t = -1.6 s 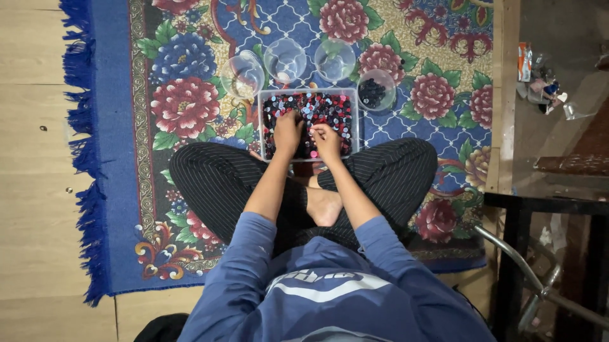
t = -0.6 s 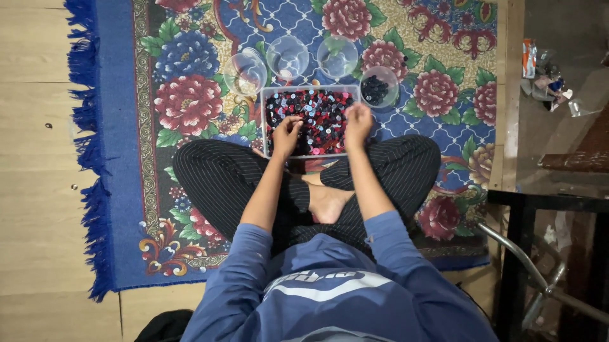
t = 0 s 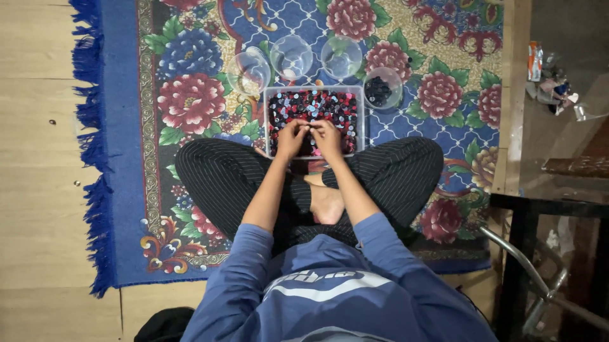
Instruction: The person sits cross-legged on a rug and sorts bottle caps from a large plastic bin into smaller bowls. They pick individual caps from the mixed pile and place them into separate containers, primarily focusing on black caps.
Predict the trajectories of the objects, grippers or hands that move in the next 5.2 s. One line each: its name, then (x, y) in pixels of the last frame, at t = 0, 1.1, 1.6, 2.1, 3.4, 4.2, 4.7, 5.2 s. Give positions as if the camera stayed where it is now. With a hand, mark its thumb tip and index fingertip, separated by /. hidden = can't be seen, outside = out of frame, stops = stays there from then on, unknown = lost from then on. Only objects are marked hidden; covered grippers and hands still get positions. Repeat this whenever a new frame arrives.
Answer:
small black cap: (309, 125) (333, 115) hidden hidden hidden hidden hidden hidden
small black cap: hidden hidden (311, 125) (312, 129) (377, 96) hidden hidden hidden
right hand: (311, 129)/(310, 122) (333, 116)/(335, 111) (343, 105)/(347, 101) (316, 130)/(315, 126) (373, 99)/(383, 91) (321, 127)/(320, 123) stops

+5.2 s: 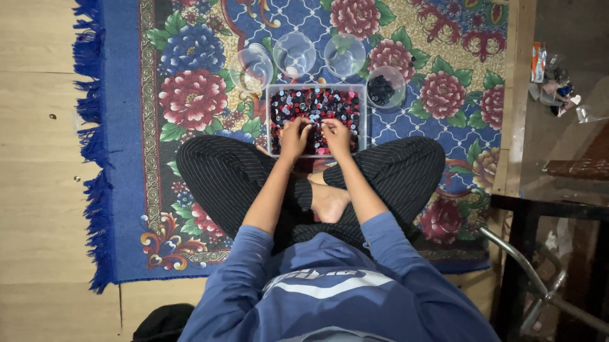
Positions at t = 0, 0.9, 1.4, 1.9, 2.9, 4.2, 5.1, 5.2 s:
left hand: (310, 126)/(309, 122) (311, 125)/(310, 121) (312, 128)/(313, 124) (306, 127)/(304, 121) (315, 134)/(310, 127) (302, 123)/(300, 118) (299, 123)/(298, 115) (293, 123)/(286, 110)
right hand: (323, 125)/(323, 120) (368, 98)/(375, 90) (317, 128)/(316, 124) (325, 124)/(325, 121) (316, 126)/(317, 119) (318, 129)/(315, 123) (346, 109)/(353, 101) (326, 118)/(340, 105)

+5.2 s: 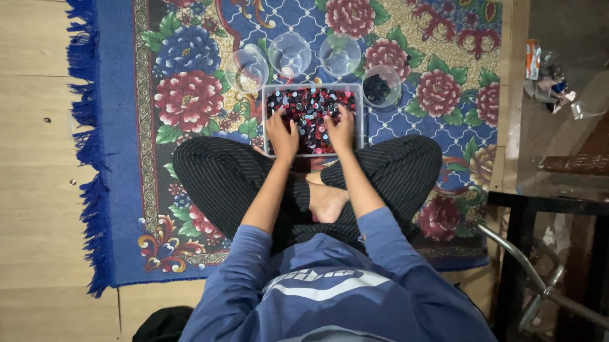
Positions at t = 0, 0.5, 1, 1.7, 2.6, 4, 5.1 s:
small black cap: hidden hidden hidden (316, 119) (321, 121) (332, 122) (339, 119)
left hand: (291, 122)/(284, 110) (299, 124)/(290, 107) (301, 125)/(298, 118) (304, 123)/(298, 115) (306, 123)/(305, 120) (315, 145)/(311, 126) (314, 146)/(308, 113)
right hand: (324, 117)/(338, 104) (306, 147)/(300, 125) (315, 127)/(315, 121) (319, 124)/(316, 119) (322, 124)/(321, 120) (328, 120)/(328, 119) (336, 118)/(335, 116)

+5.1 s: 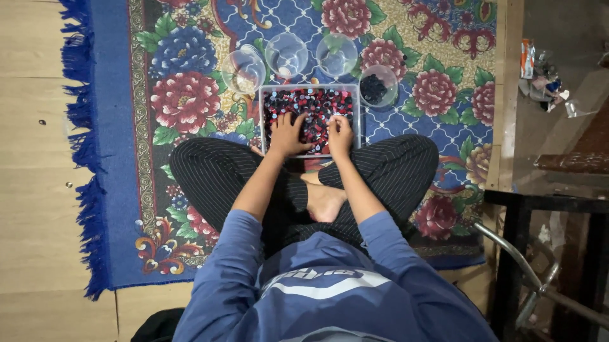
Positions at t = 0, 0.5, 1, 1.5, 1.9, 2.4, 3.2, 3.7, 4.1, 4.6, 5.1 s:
small black cap: (336, 120) (347, 110) hidden hidden hidden hidden hidden hidden hidden hidden hidden
small black cap: hidden hidden hidden hidden (324, 123) (328, 121) (370, 89) hidden hidden hidden hidden
small black cap: hidden hidden hidden hidden hidden hidden hidden hidden (328, 119) (314, 125) (318, 124)
left hand: (311, 147)/(305, 114) (306, 140)/(301, 123) (293, 119)/(286, 105) (312, 140)/(310, 127) (294, 122)/(292, 116) (308, 140)/(293, 112) (301, 135)/(293, 121) stops
right hand: (333, 119)/(333, 117) (346, 110)/(345, 108) (335, 112)/(333, 105) (318, 133)/(316, 127) (324, 126)/(323, 120) (329, 123)/(327, 119) (363, 91)/(372, 80) (311, 130)/(310, 124) (328, 121)/(326, 117) (309, 133)/(311, 126) (316, 124)/(318, 122)

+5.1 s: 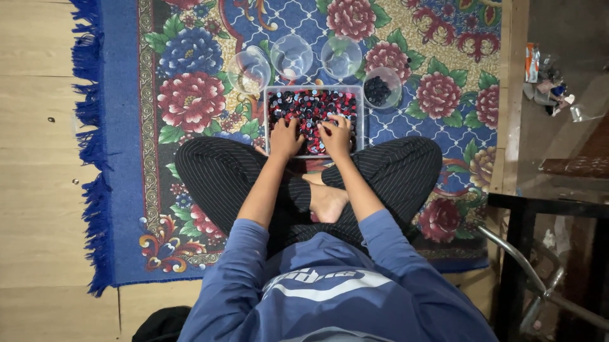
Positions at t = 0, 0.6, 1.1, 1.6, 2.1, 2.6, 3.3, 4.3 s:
small black cap: (322, 124) (366, 100) hidden hidden hidden hidden hidden hidden
small black cap: hidden hidden (325, 129) (330, 124) (338, 122) (361, 109) hidden hidden
left hand: (302, 136)/(296, 125) (301, 124)/(296, 120) (299, 121)/(295, 115) (300, 124)/(295, 116) (315, 137)/(312, 135) (301, 128)/(298, 121) (302, 130)/(299, 122) (314, 131)/(314, 125)
right hand: (319, 125)/(322, 122) (367, 102)/(361, 99) (322, 131)/(325, 125) (326, 126)/(328, 125) (337, 122)/(336, 121) (361, 110)/(360, 107) (326, 127)/(328, 118) (336, 123)/(334, 116)

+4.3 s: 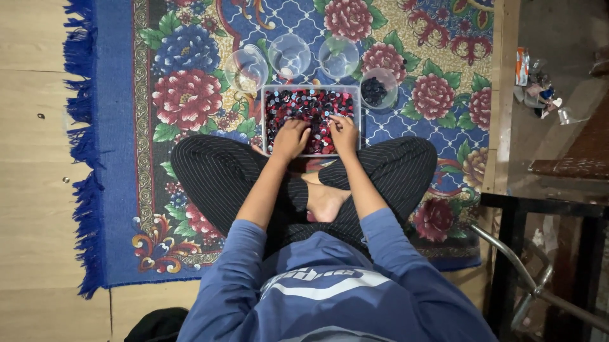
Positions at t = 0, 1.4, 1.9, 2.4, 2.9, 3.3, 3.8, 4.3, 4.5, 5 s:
small black cap: (332, 120) (369, 94) hidden hidden hidden hidden hidden hidden hidden hidden
left hand: (310, 130)/(310, 124) (305, 136)/(297, 123) (305, 135)/(297, 123) (289, 128)/(286, 113) (307, 153)/(294, 127) (311, 141)/(297, 123) (291, 120)/(286, 106) (297, 118)/(292, 107) (296, 118)/(295, 112) (303, 130)/(301, 120)
right hand: (332, 122)/(330, 115) (368, 94)/(368, 95) (377, 93)/(384, 91) (319, 138)/(335, 123) (315, 150)/(331, 128) (308, 139)/(322, 124) (315, 123)/(316, 107) (320, 118)/(321, 109) (319, 120)/(315, 113) (311, 127)/(313, 126)

